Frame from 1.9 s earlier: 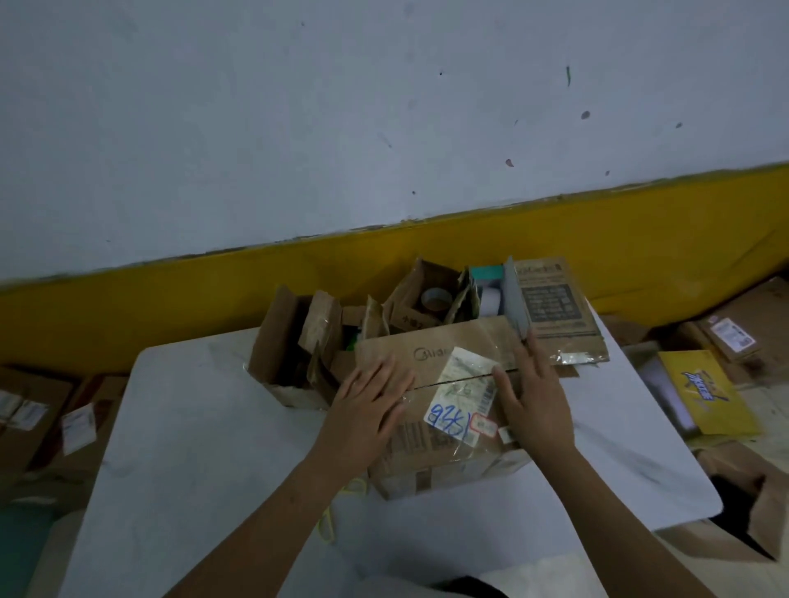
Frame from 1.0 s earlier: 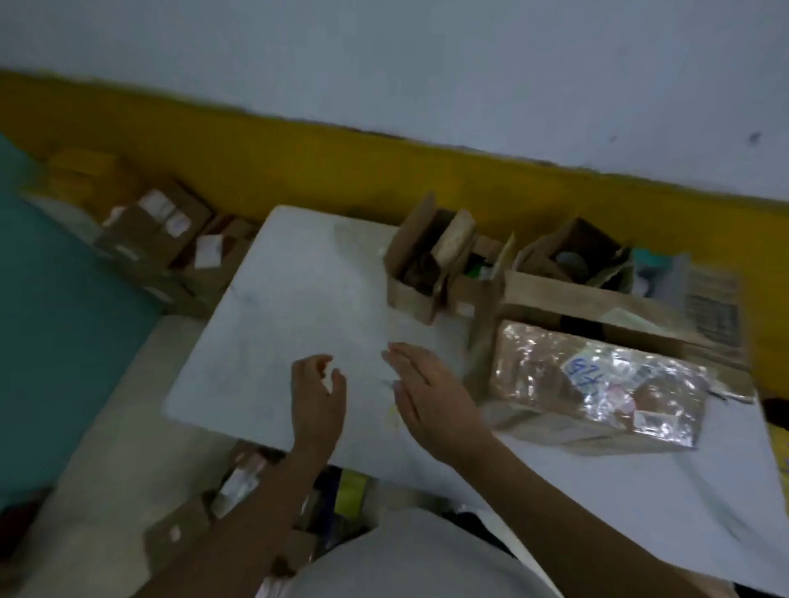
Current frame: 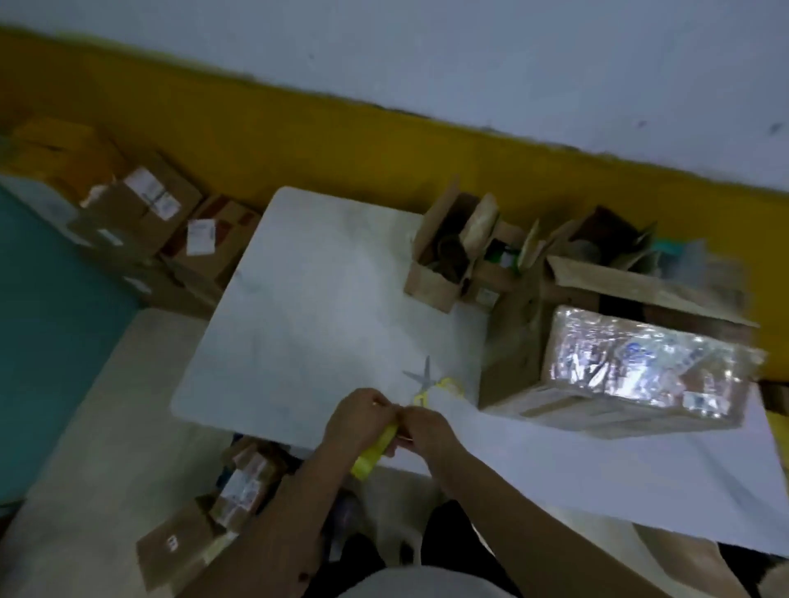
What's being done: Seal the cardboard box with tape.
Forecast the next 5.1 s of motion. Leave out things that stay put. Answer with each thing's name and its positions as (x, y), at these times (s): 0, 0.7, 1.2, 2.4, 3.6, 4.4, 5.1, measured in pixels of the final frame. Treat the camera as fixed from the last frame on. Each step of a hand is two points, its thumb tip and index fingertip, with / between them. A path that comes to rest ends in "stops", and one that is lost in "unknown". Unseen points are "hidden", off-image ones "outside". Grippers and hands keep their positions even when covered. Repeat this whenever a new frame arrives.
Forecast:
brown Midea cardboard box: (610, 351) (610, 351) (619, 363) (616, 356) (607, 358) (606, 350) (642, 342)
yellow tape roll: (374, 451) (758, 318) (714, 331) (687, 328) (630, 309) (540, 306) (487, 290)
left hand: (399, 405)/(392, 422) (732, 310)/(734, 281) (734, 324)/(687, 280) (696, 340)/(686, 307) (650, 316)/(635, 285) (547, 306)/(583, 269) (534, 300)/(566, 269)
right hand: (395, 421)/(389, 429) outside (778, 333)/(770, 336) (719, 354)/(719, 359) (720, 304)/(700, 309) (714, 305)/(700, 329) (628, 287)/(660, 269)

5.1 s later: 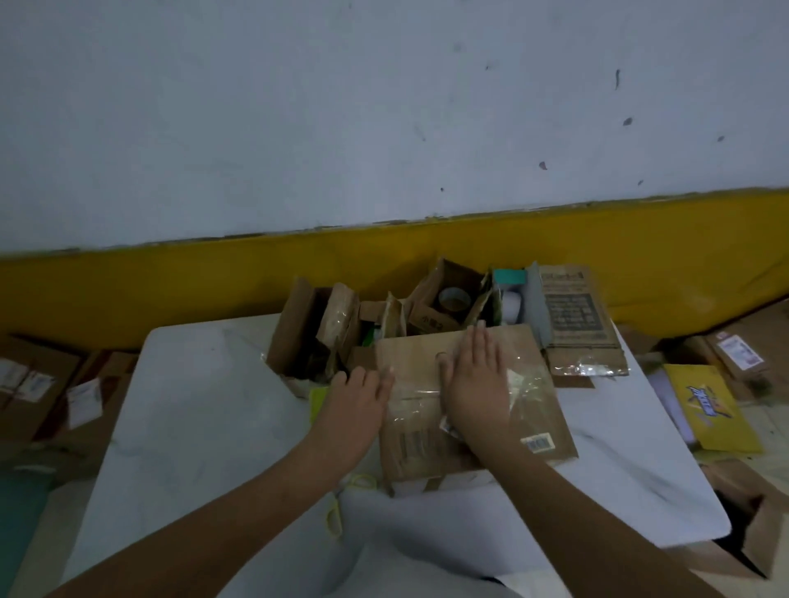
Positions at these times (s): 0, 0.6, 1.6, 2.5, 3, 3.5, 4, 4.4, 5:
brown Midea cardboard box: (469, 407) (482, 405) (505, 396) stops
yellow tape roll: (320, 404) (357, 398) (341, 414) (341, 414) (343, 422) (326, 428) (324, 431) (323, 431) (270, 451)
yellow-handled scissors: (339, 496) (339, 496) hidden (317, 450) (390, 366) (372, 428) (373, 441) (373, 438) (338, 450)
left hand: (369, 397)/(389, 356) (379, 409)/(358, 410) (271, 468)/(279, 471) (279, 406)/(287, 401) (372, 410)/(378, 388) (359, 404)/(365, 406) (359, 403)/(361, 405) (355, 413)/(356, 416) (313, 430)/(313, 432)
right hand: (448, 353)/(474, 324) (380, 371)/(406, 333) (284, 533)/(276, 510) (300, 470)/(324, 461) (373, 365)/(377, 378) (337, 405)/(360, 466) (348, 419)/(356, 482) (348, 422)/(356, 474) (310, 452)/(325, 476)

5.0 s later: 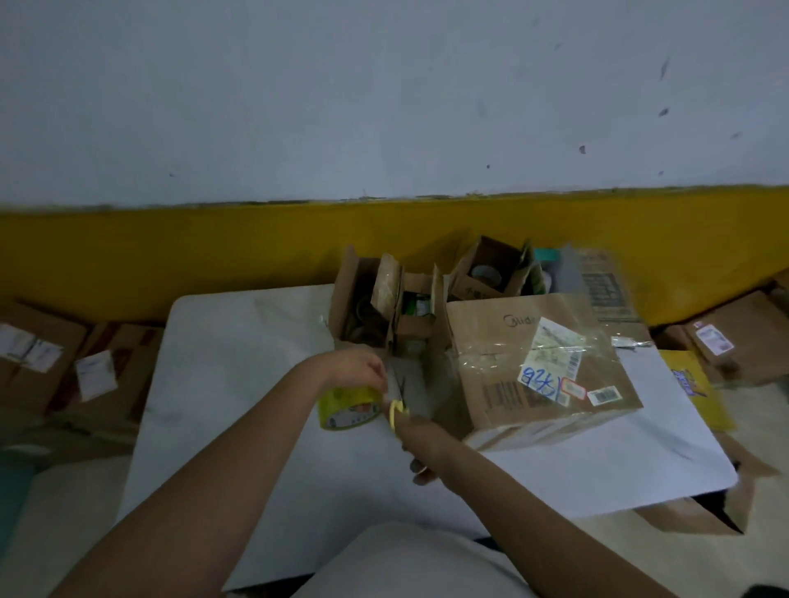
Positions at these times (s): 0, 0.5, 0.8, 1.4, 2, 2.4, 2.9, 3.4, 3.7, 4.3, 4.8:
brown Midea cardboard box: (533, 370) (533, 370) (533, 370) (533, 370) (533, 370) (533, 370) (533, 370) (486, 373) (479, 380) (483, 379) (490, 375)
yellow tape roll: (350, 406) (321, 478) (331, 510) outside outside (327, 597) hidden hidden hidden hidden hidden
yellow-handled scissors: (399, 411) (398, 458) (407, 462) stops
left hand: (389, 386)/(389, 389) (323, 459)/(332, 445) (338, 475)/(336, 463) outside (314, 559)/(310, 548) (316, 551)/(293, 574) (348, 404)/(330, 387) (465, 336)/(458, 357) (463, 331)/(443, 345) (494, 341)/(455, 320) (494, 341)/(460, 337)
right hand: (393, 405)/(400, 431) (408, 458)/(411, 464) (317, 460)/(325, 454) (333, 569)/(337, 574) (309, 537)/(318, 533) (310, 531)/(334, 503) (388, 399)/(388, 405) (559, 334)/(591, 312) (564, 318)/(601, 316) (552, 337)/(579, 322) (570, 332)/(574, 342)

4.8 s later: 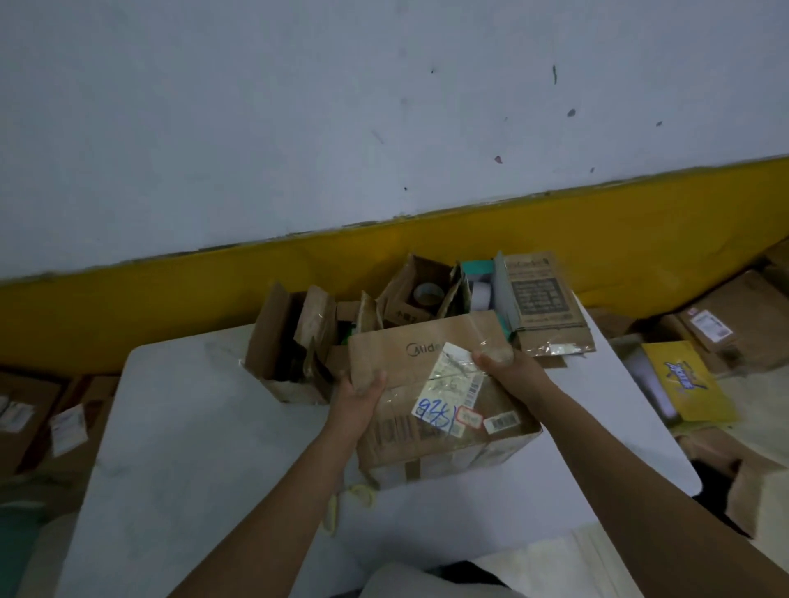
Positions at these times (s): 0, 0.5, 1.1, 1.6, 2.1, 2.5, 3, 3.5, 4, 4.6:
brown Midea cardboard box: (438, 395) (445, 391) (452, 387) (447, 392) stops
yellow tape roll: hidden hidden hidden outside outside (211, 559) (376, 415) (415, 464) (405, 438) (402, 438)
left hand: (391, 370)/(370, 366) (391, 418)/(369, 386) (382, 411)/(359, 382) outside outside (208, 503)/(212, 511) (387, 373)/(369, 347) (409, 402)/(386, 391) (399, 380)/(380, 375) (403, 381)/(376, 373)
right hand: (471, 352)/(488, 359) (388, 406)/(428, 340) (391, 400)/(424, 344) (273, 542)/(261, 542) (277, 588)/(286, 596) (221, 499)/(218, 511) (387, 335)/(380, 344) (387, 315)/(388, 326) (381, 313)/(388, 321) (365, 328)/(372, 340)

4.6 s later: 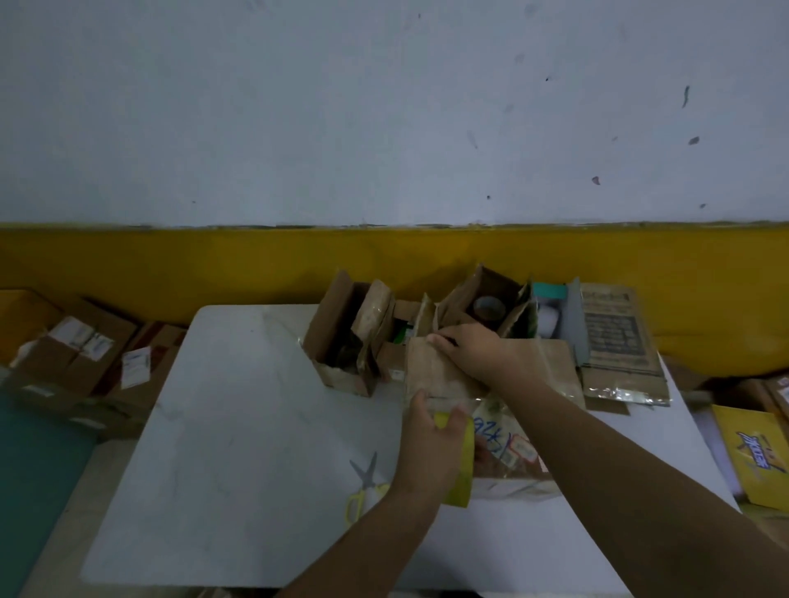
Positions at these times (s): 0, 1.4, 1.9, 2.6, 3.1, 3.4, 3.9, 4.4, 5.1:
brown Midea cardboard box: (493, 413) (493, 417) (496, 415) (500, 507) (508, 509) (504, 509) (510, 484) (515, 491) (513, 457)
yellow tape roll: (455, 459) (457, 544) (450, 534) (450, 534) (473, 407) (474, 415) outside outside outside
left hand: (466, 400)/(436, 384) (450, 484)/(465, 511) (450, 487)/(377, 426) (448, 406)/(418, 427) (454, 409)/(452, 400) (472, 399)/(465, 400) (460, 545)/outside outside (454, 541)/(461, 579)
right hand: (428, 334)/(432, 347) (420, 377)/(429, 334) (460, 463)/(462, 391) (546, 391)/(567, 412) (489, 390)/(481, 390) (487, 361)/(476, 385) (484, 377)/(491, 389) (475, 389)/(480, 394) (431, 487)/(433, 433)

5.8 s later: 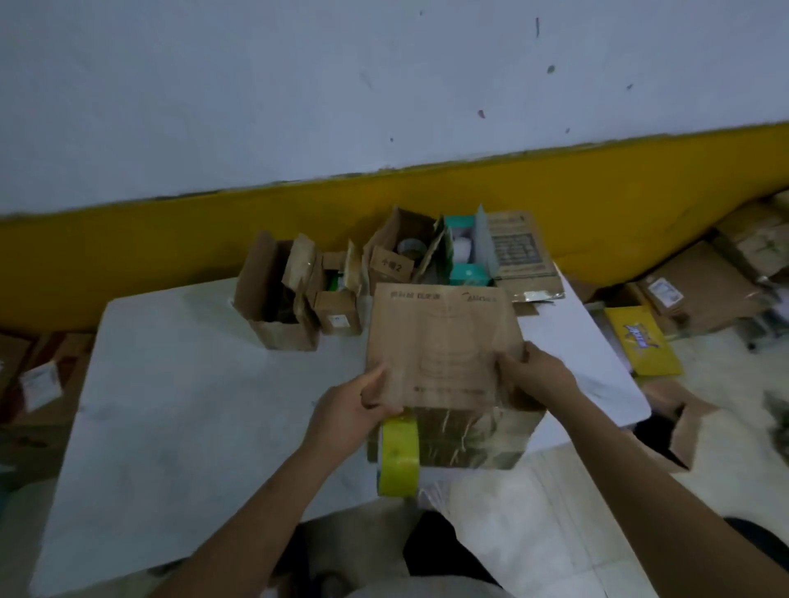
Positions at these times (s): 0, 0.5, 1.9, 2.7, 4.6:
brown Midea cardboard box: (446, 367) (431, 349) (433, 330) (427, 313) (469, 390)
yellow tape roll: (398, 456) (398, 456) (456, 430) (463, 416) (566, 463)
left hand: (402, 406)/(384, 357) (357, 292)/(357, 297) (448, 406)/(432, 346) (440, 380)/(432, 353) (390, 391)/(387, 372)
right hand: (495, 347)/(519, 350) (433, 264)/(430, 257) (468, 384)/(456, 419) (522, 303)/(509, 306) (563, 466)/(567, 418)

